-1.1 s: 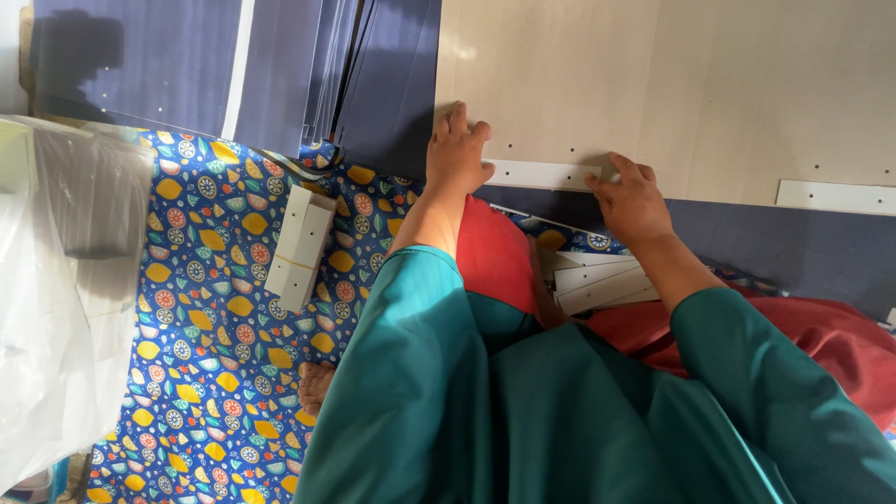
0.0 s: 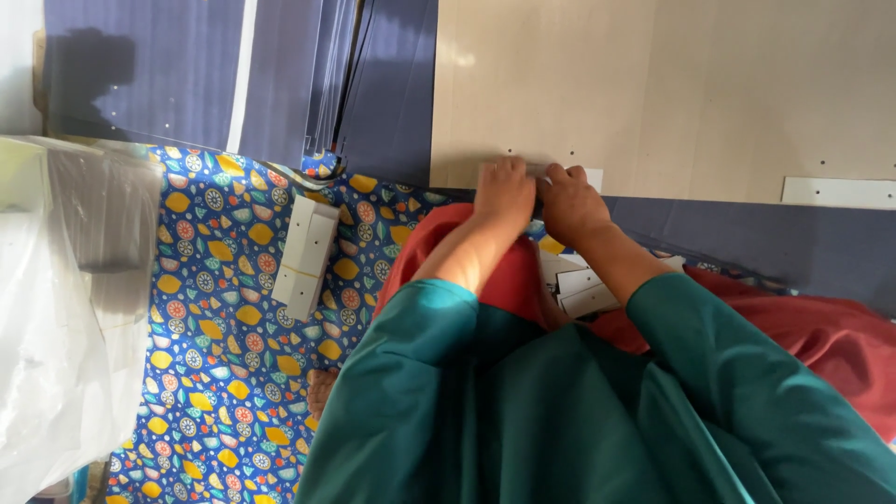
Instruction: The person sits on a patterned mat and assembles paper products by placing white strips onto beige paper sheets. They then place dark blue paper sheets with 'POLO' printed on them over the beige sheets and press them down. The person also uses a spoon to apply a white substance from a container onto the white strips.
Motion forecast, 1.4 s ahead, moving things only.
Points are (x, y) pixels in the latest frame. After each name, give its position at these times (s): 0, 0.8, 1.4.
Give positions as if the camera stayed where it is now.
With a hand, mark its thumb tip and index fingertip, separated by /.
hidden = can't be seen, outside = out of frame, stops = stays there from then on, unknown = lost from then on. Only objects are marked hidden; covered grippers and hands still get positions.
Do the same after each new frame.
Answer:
left hand: (526, 189)/(522, 189) (519, 230)/(522, 177) (512, 216)/(538, 170)
right hand: (552, 205)/(543, 191) (590, 204)/(578, 191) (586, 220)/(566, 191)

